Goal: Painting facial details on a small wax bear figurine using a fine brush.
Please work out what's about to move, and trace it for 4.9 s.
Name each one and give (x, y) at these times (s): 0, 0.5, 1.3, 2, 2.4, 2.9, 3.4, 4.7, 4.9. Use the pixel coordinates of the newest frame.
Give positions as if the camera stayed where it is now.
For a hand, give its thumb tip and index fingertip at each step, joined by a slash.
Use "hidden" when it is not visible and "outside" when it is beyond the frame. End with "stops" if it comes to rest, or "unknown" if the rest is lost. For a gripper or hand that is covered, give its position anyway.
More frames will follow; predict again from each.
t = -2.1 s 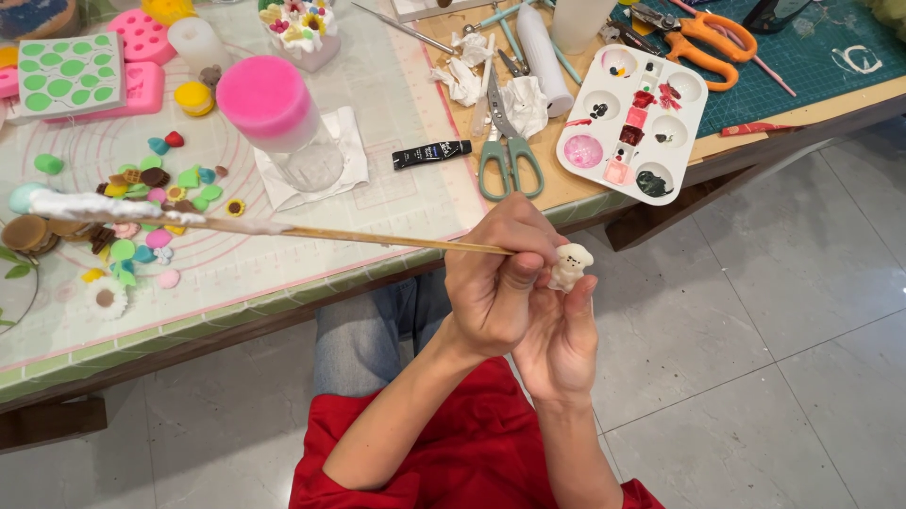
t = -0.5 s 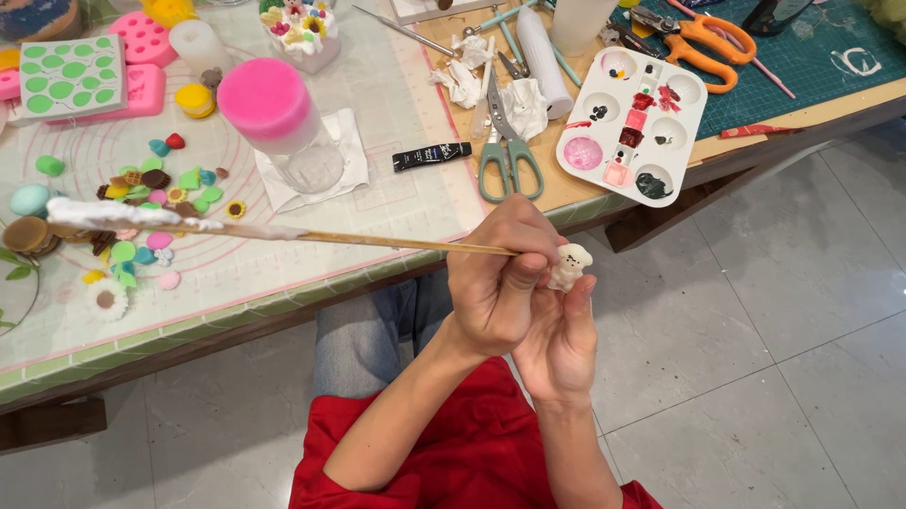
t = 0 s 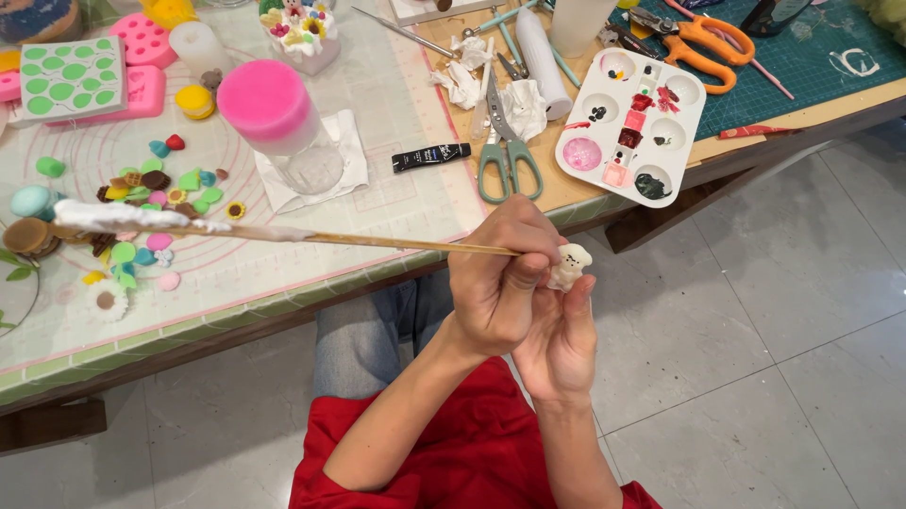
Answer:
long thin wooden painting stick: (314, 236) (318, 235) (315, 236) (308, 238) (308, 238) (311, 236) (312, 236) (321, 258) (318, 256)

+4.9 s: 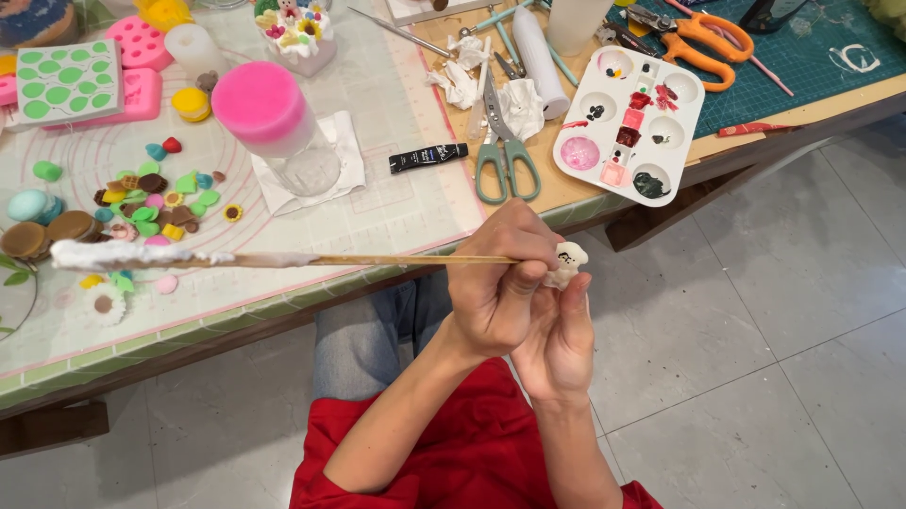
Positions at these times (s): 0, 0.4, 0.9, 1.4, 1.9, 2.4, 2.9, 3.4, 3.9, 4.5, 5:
small white wax bear figurine: (566, 264) (566, 264) (597, 257) (603, 253) (602, 249) (589, 232) (581, 239) stops
long thin wooden painting stick: (314, 259) (315, 256) (630, 54) (644, 71) (623, 94) (455, 129) (426, 195) (419, 207) (416, 215) stops
left hand: (549, 263)/(548, 259) (547, 265)/(547, 260) (642, 100)/(638, 109) (640, 123)/(637, 125) (631, 116)/(629, 124) (550, 169)/(562, 181) (540, 216)/(549, 220) (543, 218)/(549, 223) (547, 221)/(551, 225) stops
right hand: (588, 278)/(542, 235) (589, 276)/(545, 234) (626, 272)/(585, 231) (629, 266)/(587, 227) (630, 261)/(586, 223) (608, 246)/(576, 212) (597, 252)/(571, 220) stops

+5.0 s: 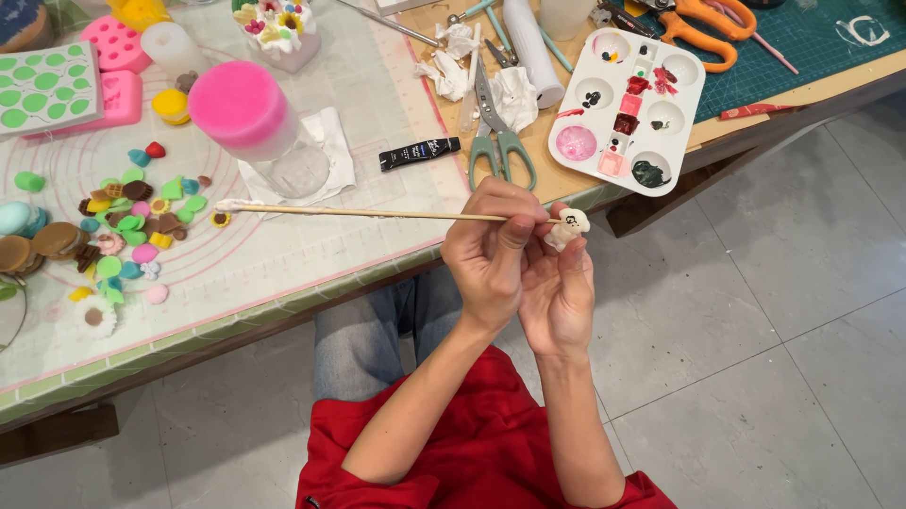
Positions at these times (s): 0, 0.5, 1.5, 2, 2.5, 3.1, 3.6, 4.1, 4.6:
long thin wooden painting stick: (391, 213) (391, 213) (390, 214) (390, 214) (391, 212) (404, 182) (432, 147) (417, 137) (415, 137)
left hand: (530, 214)/(536, 219) (526, 214)/(533, 218) (529, 216)/(535, 220) (527, 216)/(534, 220) (524, 214)/(530, 218) (500, 197)/(520, 204) (485, 175)/(512, 191) (514, 186)/(529, 201) (517, 187)/(531, 202)

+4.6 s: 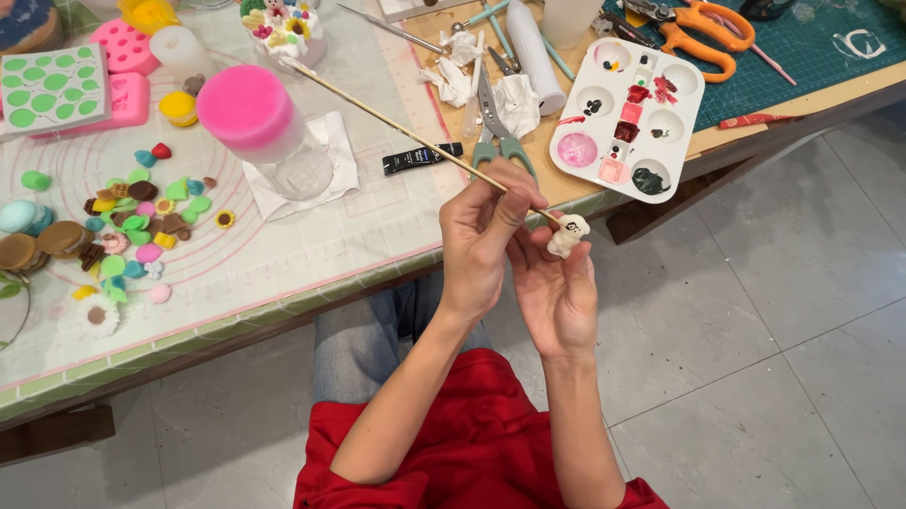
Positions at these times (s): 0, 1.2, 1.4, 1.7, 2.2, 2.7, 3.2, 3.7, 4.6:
small white wax bear figurine: (568, 236) (566, 235) (566, 235) (564, 235) (568, 229) (592, 211) (607, 203) (624, 203) (598, 203)
long thin wooden painting stick: (422, 141) (421, 145) (420, 143) (417, 143) (415, 140) (496, 27) (570, 47) (609, 70) (475, 42)
left hand: (522, 192)/(535, 206) (518, 191)/(532, 205) (519, 193)/(532, 207) (517, 188)/(531, 202) (499, 166)/(518, 180) (574, 68)/(587, 71) (604, 103)/(601, 104) (615, 129)/(607, 129) (556, 103)/(562, 112)
right hand: (590, 247)/(552, 214) (589, 246)/(551, 216) (588, 247)/(551, 216) (586, 245)/(549, 218) (593, 240)/(555, 211) (617, 211)/(578, 192) (628, 207)/(604, 184) (642, 210)/(621, 186) (621, 211)/(590, 188)

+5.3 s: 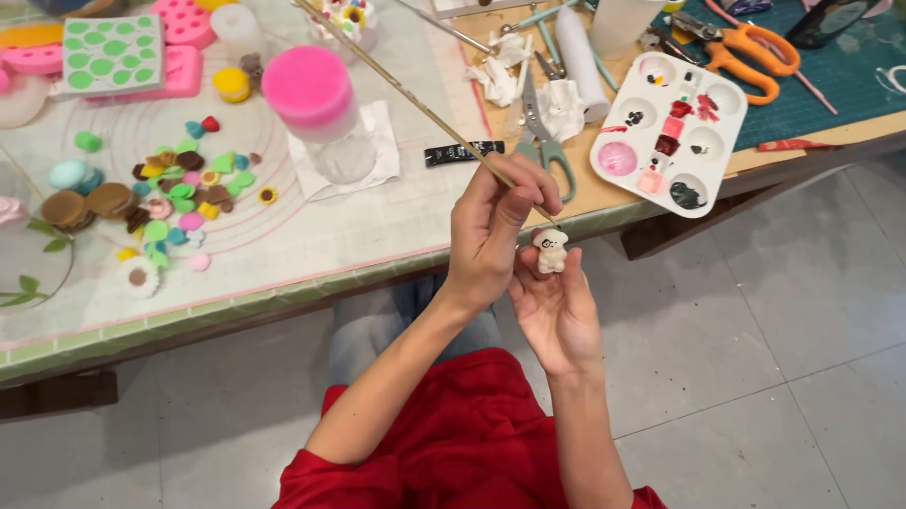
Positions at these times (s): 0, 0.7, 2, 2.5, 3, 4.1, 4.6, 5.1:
long thin wooden painting stick: (432, 117) (382, 145) (388, 140) (396, 146) (396, 148) (385, 146) stops
left hand: (525, 194)/(531, 198) (534, 221)/(535, 222) stops
right hand: (580, 251)/(539, 231) (585, 257)/(550, 238) (583, 256)/(549, 241) stops

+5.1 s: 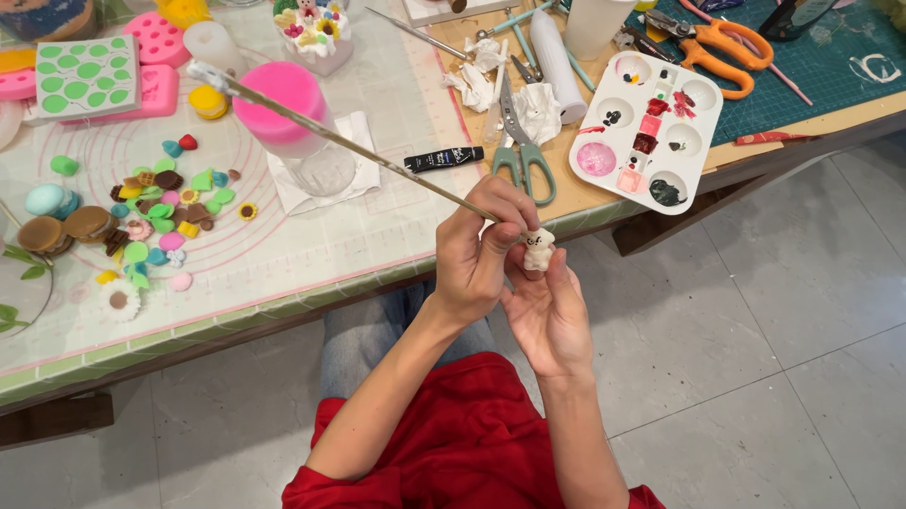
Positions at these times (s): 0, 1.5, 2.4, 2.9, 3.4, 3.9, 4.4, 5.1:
small white wax bear figurine: (538, 249) (538, 248) (538, 249) (539, 249) (542, 248) (685, 220) (724, 228) (701, 228)
long thin wooden painting stick: (367, 154) (370, 159) (371, 158) (373, 160) (379, 155) (581, 96) (636, 82) (644, 89)
left hand: (516, 224)/(518, 227) (519, 222)/(520, 226) (521, 224)/(522, 228) (524, 225)/(524, 228) (529, 222)/(530, 226) (624, 125)/(622, 126) (653, 145)/(641, 144) (655, 150)/(643, 148)
right hand: (566, 252)/(530, 242) (566, 251)/(526, 236) (564, 252)/(528, 233) (565, 252)/(529, 233) (569, 250)/(533, 234) (704, 232)/(679, 213) (743, 243)/(725, 226) (722, 242)/(700, 225)

